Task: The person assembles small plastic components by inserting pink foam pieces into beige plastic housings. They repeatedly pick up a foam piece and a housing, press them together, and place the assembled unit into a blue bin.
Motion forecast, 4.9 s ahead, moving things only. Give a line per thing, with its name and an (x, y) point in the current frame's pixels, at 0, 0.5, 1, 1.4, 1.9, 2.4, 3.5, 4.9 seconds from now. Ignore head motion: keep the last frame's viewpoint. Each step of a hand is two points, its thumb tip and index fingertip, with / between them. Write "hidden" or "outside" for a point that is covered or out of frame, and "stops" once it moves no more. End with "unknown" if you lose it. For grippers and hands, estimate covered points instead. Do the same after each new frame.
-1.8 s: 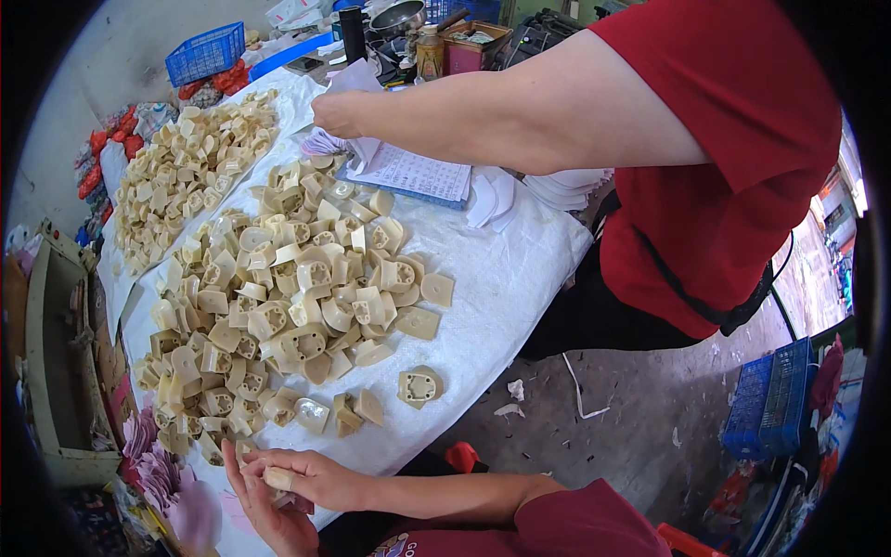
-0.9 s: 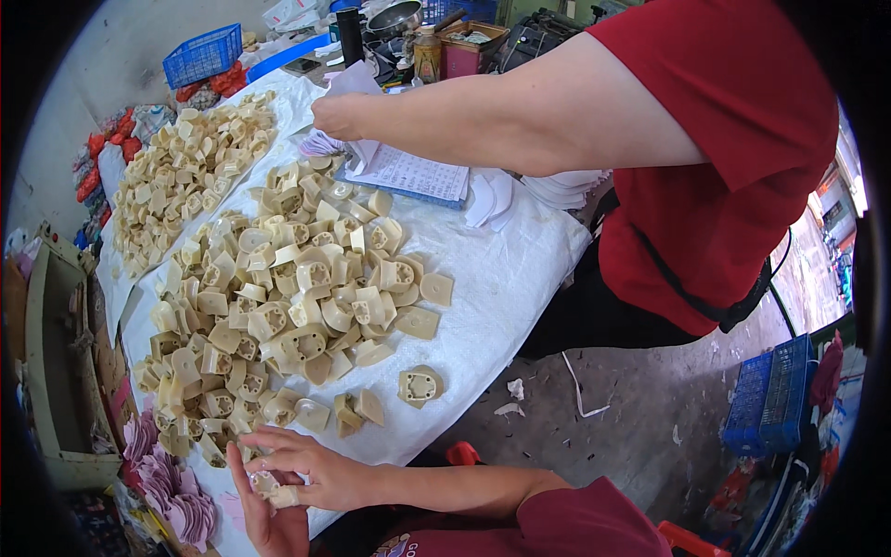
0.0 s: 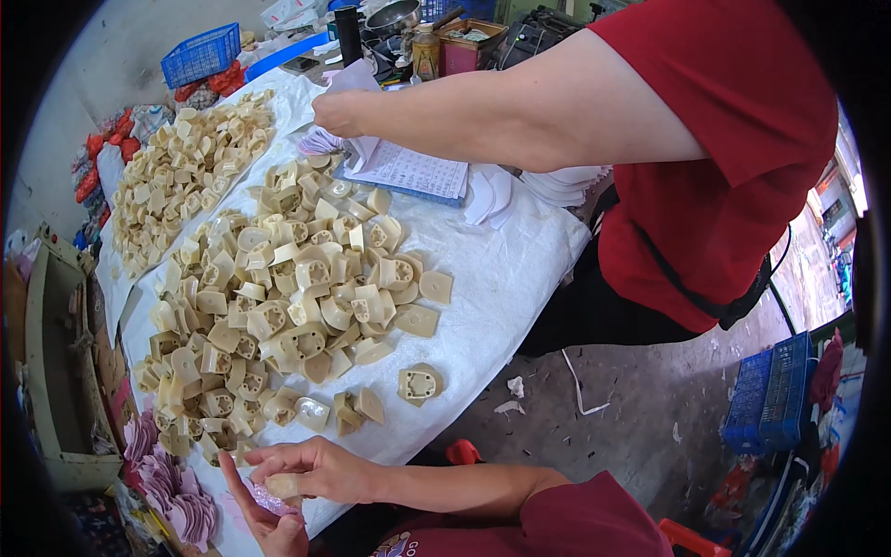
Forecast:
beige housing wrapped in pink glitter piece: (274, 496) (304, 495) (300, 496) (289, 491) (290, 483) (280, 483) (276, 482) (281, 512)
left hand: (302, 513)/(224, 453) (309, 504)/(283, 473) (308, 505)/(286, 479) (305, 497)/(279, 478) (310, 485)/(280, 476) (303, 475)/(270, 472) (289, 487)/(261, 468) (244, 500)/(269, 490)
right hand: (275, 477)/(258, 476) (298, 472)/(304, 478) (304, 478)/(301, 477) (298, 474)/(293, 471) (295, 467)/(282, 462) (283, 463)/(270, 458) (290, 481)/(265, 461) (277, 503)/(290, 512)

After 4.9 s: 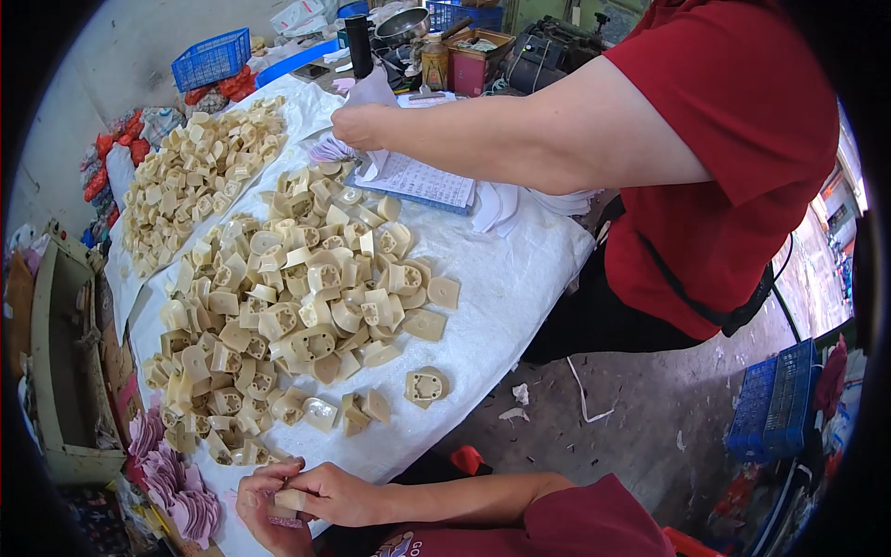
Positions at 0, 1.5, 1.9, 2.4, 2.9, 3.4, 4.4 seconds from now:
beige housing wrapped in pink glitter piece: (285, 508) (308, 504) (302, 503) (300, 470) (291, 475) (291, 523) (300, 516)
left hand: (250, 495)/(275, 486) (304, 505)/(269, 477) (296, 498)/(259, 468) (298, 471)/(261, 445) (294, 478)/(262, 453) (285, 541)/(268, 509) (285, 514)/(290, 494)
right hand: (282, 499)/(295, 509) (302, 492)/(305, 496) (296, 482)/(289, 488) (300, 448)/(284, 449) (299, 469)/(275, 452) (300, 528)/(310, 530) (316, 519)/(321, 524)

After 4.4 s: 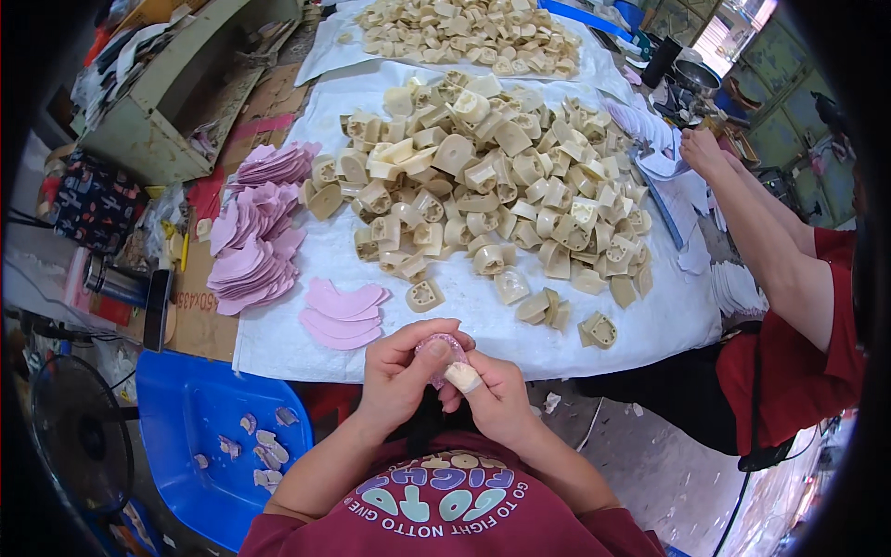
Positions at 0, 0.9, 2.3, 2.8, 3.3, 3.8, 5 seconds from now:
beige housing wrapped in pink glitter piece: (440, 356) (456, 349) (453, 354) (369, 339) (405, 353) hidden hidden
curved pink foam piece: (341, 322) (341, 322) (341, 322) (341, 322) (341, 322) (341, 322) (395, 328)
left hand: (438, 345)/(456, 331) (440, 359)/(445, 343) (447, 365)/(451, 353) (342, 333)/(369, 318) (396, 368)/(389, 328) (253, 400)/(229, 372) (374, 319)/(394, 310)
right hand: (455, 370)/(441, 378) (483, 354)/(477, 339) (478, 365)/(472, 360) (430, 356)/(421, 340) (423, 352)/(409, 354) (364, 308)/(363, 302) (495, 323)/(497, 298)

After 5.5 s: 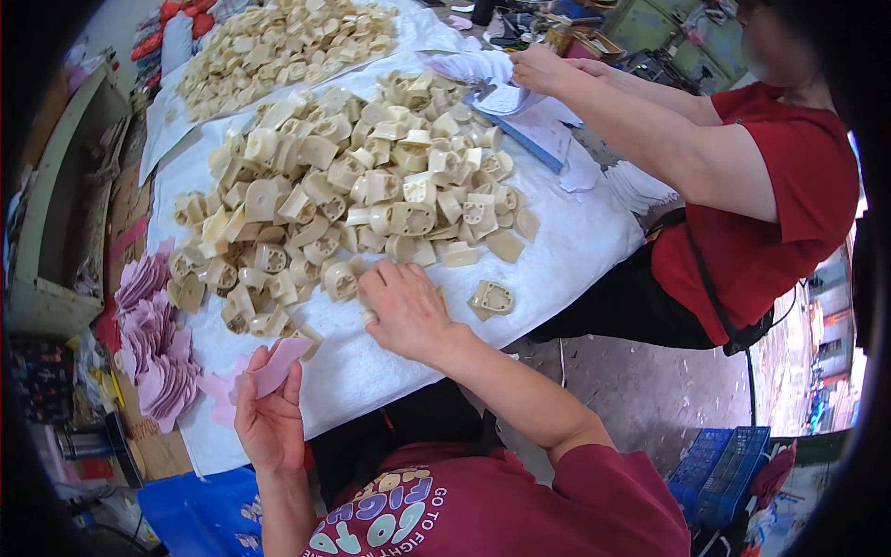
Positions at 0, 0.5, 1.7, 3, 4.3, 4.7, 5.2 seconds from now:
glossy beige plastic housing: (334, 325) (293, 356) (597, 408) (511, 213) (340, 369) stops
curved pink foam piece: (278, 365) (253, 281) (285, 374) (300, 376) (293, 390) (294, 389) (316, 386)
left hand: (238, 377)/(255, 347) (231, 307)/(245, 272) (258, 382)/(270, 359) (271, 378)/(288, 360) (303, 372)/(328, 357) stops
right hand: (375, 314)/(372, 292) (291, 378)/(286, 333) (598, 398)/(482, 450) (521, 203)/(500, 191) (345, 370)/(325, 354) (346, 376)/(326, 360) (343, 375)/(324, 363)

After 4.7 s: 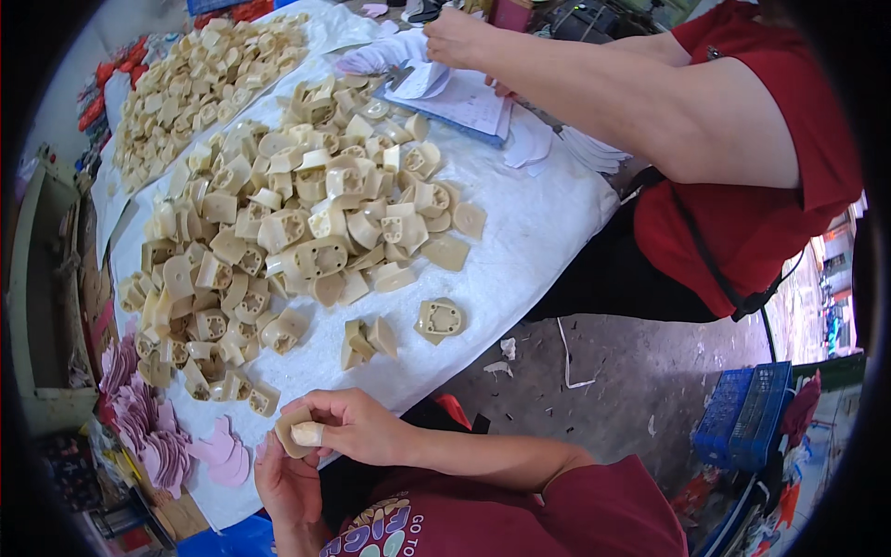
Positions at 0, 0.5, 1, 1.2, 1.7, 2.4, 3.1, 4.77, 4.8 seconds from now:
glossy beige plastic housing: (297, 432) (296, 431) (305, 438) (363, 365) (451, 163) (457, 151) (302, 441) (299, 453) (299, 453)
curved pink foam piece: (263, 448) (284, 441) (304, 433) (312, 430) (316, 431) (321, 431) (266, 450) (269, 442) (269, 442)
left hand: (268, 437)/(285, 415) (269, 434)/(287, 410) (271, 433)/(289, 410) (272, 433)/(290, 415) (280, 432)/(298, 416) (285, 430)/(304, 414) (267, 438)/(286, 412) stops
right hand: (298, 435)/(280, 419) (296, 434)/(280, 423) (309, 443)/(289, 426) (367, 372)/(350, 342) (462, 171)/(467, 152) (469, 162)/(468, 145) (309, 445)/(287, 418) (309, 455)/(284, 439) (310, 454)/(284, 439)

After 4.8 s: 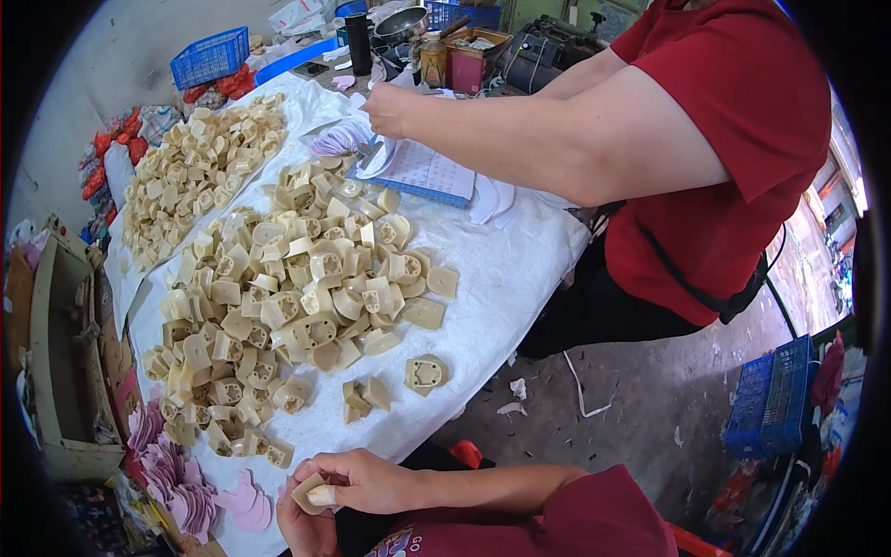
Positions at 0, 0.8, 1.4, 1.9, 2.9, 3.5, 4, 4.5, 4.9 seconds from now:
glossy beige plastic housing: (310, 494) (319, 470) (346, 430) (357, 444) (325, 493) (356, 293) (311, 474) stops
curved pink foam piece: (287, 489) (295, 488) (325, 476) (320, 475) (304, 483) (320, 476) (280, 483) stops
left hand: (283, 483)/(302, 465) (284, 479)/(301, 461) (288, 476)/(308, 463) (286, 472)/(306, 459) (282, 477)/(302, 461) (280, 478)/(299, 464) (276, 469)/(298, 448) (281, 473)/(303, 452) (285, 474)/(304, 454)
right hand: (320, 495)/(297, 483) (326, 475)/(311, 458) (350, 434)/(335, 408) (362, 447)/(347, 431) (332, 493)/(321, 483) (364, 292)/(356, 273) (314, 474)/(302, 459) (317, 478)/(308, 466) (318, 480)/(307, 467)

